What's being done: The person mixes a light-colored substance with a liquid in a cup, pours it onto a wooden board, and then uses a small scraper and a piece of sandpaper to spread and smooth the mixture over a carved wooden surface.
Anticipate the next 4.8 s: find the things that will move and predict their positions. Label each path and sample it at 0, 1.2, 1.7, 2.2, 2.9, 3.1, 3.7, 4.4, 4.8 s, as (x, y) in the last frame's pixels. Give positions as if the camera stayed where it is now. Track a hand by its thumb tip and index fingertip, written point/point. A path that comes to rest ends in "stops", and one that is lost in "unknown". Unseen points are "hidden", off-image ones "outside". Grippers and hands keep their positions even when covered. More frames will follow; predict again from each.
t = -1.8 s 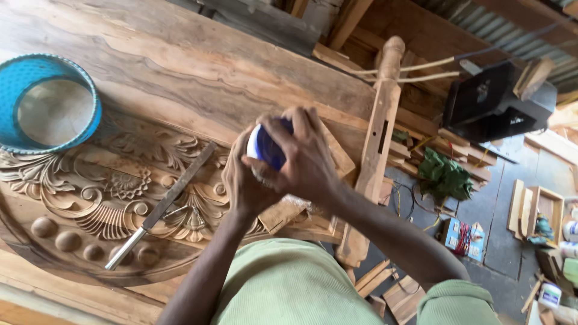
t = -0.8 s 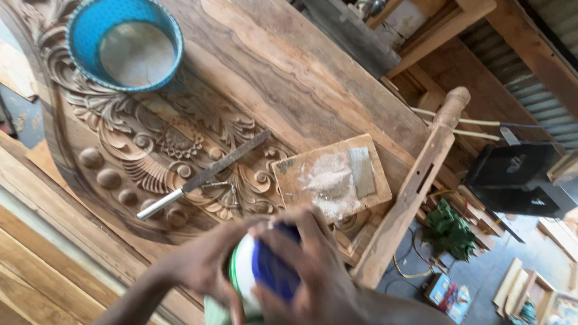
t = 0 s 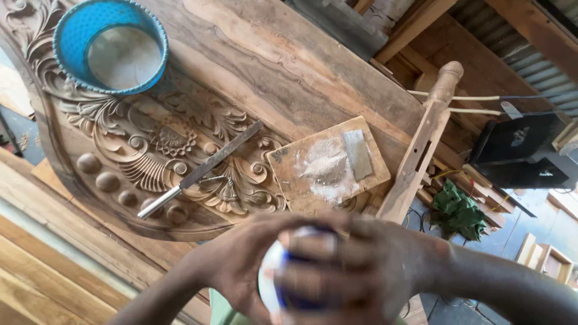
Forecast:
white plastic glue jar: (273, 275) (327, 205) (274, 118) (276, 113) (280, 110) (282, 111) (273, 120) (284, 180) (286, 179)
round blue jar lid: (305, 271) (441, 171) (420, 185) (448, 178) (405, 167) (409, 165) (415, 164) stops
small blue and metal scraper: (358, 154) (358, 154) (358, 154) (358, 154) (358, 154) (358, 154) (357, 161) (367, 168) (353, 171)
left hand: (282, 321)/(314, 235) (318, 242)/(337, 168) (294, 137)/(260, 98) (294, 134)/(258, 94) (289, 131)/(260, 109) (290, 132)/(262, 114) (294, 142)/(257, 99) (284, 209)/(280, 152) (284, 208)/(283, 152)
right hand: (307, 300)/(290, 304) (486, 169)/(444, 142) (449, 192)/(436, 170) (457, 203)/(462, 175) (432, 166)/(427, 162) (432, 167)/(434, 166) (345, 172)/(363, 166) (350, 181)/(355, 180) (341, 188)/(346, 185)

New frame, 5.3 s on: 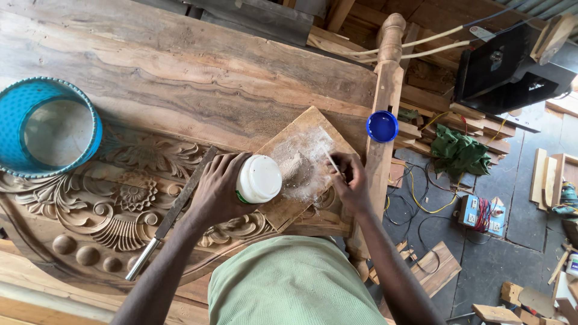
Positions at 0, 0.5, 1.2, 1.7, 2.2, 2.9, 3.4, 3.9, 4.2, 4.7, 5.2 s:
white plastic glue jar: (258, 180) (271, 167) (275, 166) (274, 166) (272, 163) (256, 156) (267, 147) (261, 149) (262, 151) (271, 158) (272, 161)
small blue and metal scraper: (335, 166) (322, 160) (316, 154) (314, 156) (311, 164) (314, 179) (319, 187) (339, 183) (344, 179) (328, 185) (333, 185)
left hand: (259, 209)/(247, 152) (263, 195)/(268, 139) (261, 194)/(271, 137) (259, 192)/(270, 137) (260, 191)/(267, 134) (263, 187)/(242, 125) (270, 177)/(254, 119) (270, 182)/(252, 121) (270, 184)/(252, 122) (272, 190)/(260, 127) (274, 189)/(260, 132)
right hand: (336, 174)/(335, 157) (317, 172)/(315, 152) (312, 169)/(304, 150) (314, 170)/(302, 150) (316, 178)/(302, 162) (317, 194)/(307, 175) (322, 201)/(314, 185) (348, 201)/(330, 180) (347, 189)/(343, 172) (331, 187)/(325, 174) (338, 187)/(330, 177)

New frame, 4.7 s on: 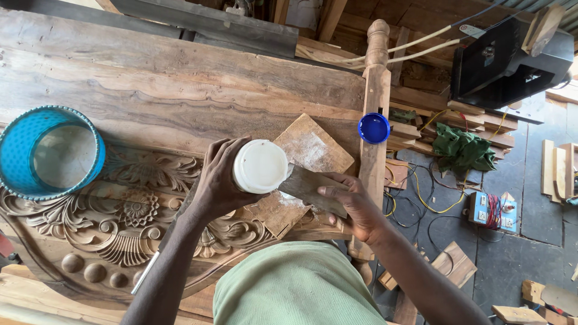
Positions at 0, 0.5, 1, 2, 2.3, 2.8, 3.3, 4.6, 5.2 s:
white plastic glue jar: (260, 167) (261, 170) (261, 168) (213, 121) (216, 122) (216, 124) (216, 124) (240, 131) (243, 133)
round blue jar lid: (374, 128) (374, 128) (374, 128) (374, 128) (374, 128) (374, 128) (378, 126) (227, 111) (229, 113)
small blue and metal scraper: (312, 189) (316, 188) (307, 206) (343, 191) (359, 188) (397, 199) (393, 217) (314, 190) (315, 179)
left hand: (264, 197)/(247, 138) (266, 196)/(247, 143) (269, 195)/(245, 143) (240, 137)/(192, 109) (238, 144)/(184, 122) (378, 147)/(376, 108) (383, 151)/(384, 110) (248, 129)/(235, 88) (248, 129)/(233, 93)
right hand: (321, 191)/(316, 179) (327, 191)/(320, 181) (315, 210)/(303, 199) (360, 210)/(343, 193) (367, 198)/(371, 180) (391, 227)/(407, 199) (399, 217)/(403, 223) (332, 193)/(319, 196) (332, 186)/(322, 187)

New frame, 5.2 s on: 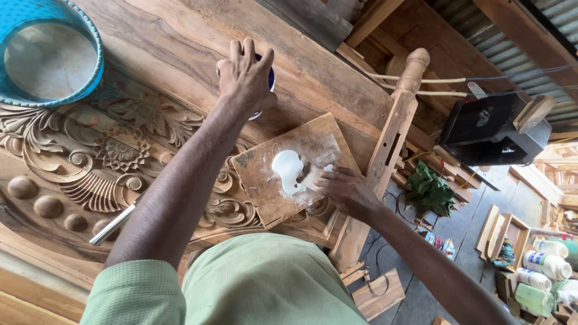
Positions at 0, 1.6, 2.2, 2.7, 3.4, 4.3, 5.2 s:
small blue and metal scraper: (315, 180) (347, 171) (356, 174) (364, 160) (343, 178) (353, 182) (364, 159)
small wooden mixing board: (295, 170) (295, 170) (295, 170) (295, 170) (342, 156) (340, 149) (330, 149)
right hand: (330, 192)/(320, 189) (334, 168)/(325, 157) (356, 176)/(353, 164) (366, 163)/(360, 150) (355, 205)/(344, 192) (359, 209)/(349, 199) (378, 175)/(360, 159)

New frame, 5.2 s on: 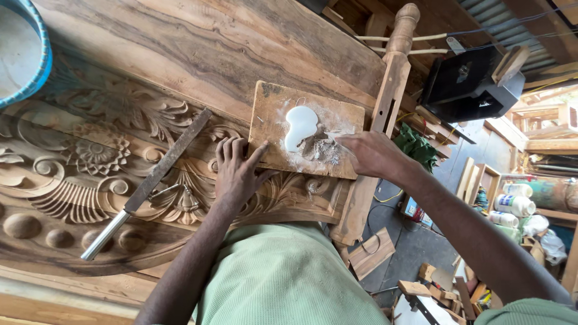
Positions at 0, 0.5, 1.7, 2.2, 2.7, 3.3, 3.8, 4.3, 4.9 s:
small blue and metal scraper: (340, 137) (339, 149) (339, 158) (335, 159) (340, 165) (340, 151) (351, 140) (343, 143) (330, 140)
right hand: (355, 153)/(336, 138) (340, 142)/(339, 141) (355, 176)/(337, 169) (354, 168)/(334, 167) (362, 189)/(343, 178) (350, 158)/(345, 162) (362, 147)/(349, 141) (342, 148)/(338, 138) (339, 151)/(331, 140)

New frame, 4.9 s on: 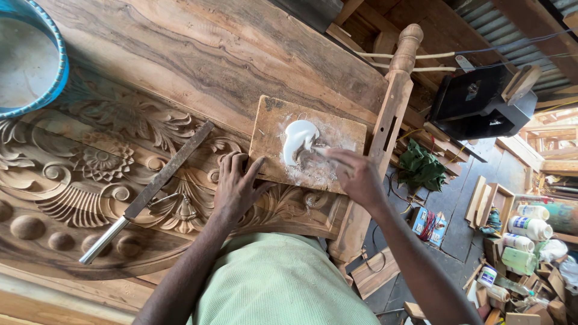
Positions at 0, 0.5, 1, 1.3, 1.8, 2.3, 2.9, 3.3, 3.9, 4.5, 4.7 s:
small blue and metal scraper: (327, 153) (328, 162) (331, 153) (313, 126) (324, 135) (328, 156) (319, 161) (330, 151) (319, 133) (321, 140) (335, 147)
right hand: (336, 165)/(328, 153) (338, 181)/(324, 173) (349, 174)/(334, 164) (327, 135)/(309, 129) (330, 141)/(321, 134) (327, 152)/(325, 150) (336, 183)/(319, 167) (356, 168)/(331, 164) (335, 145)/(321, 148) (335, 149)/(321, 140) (336, 154)/(331, 139)

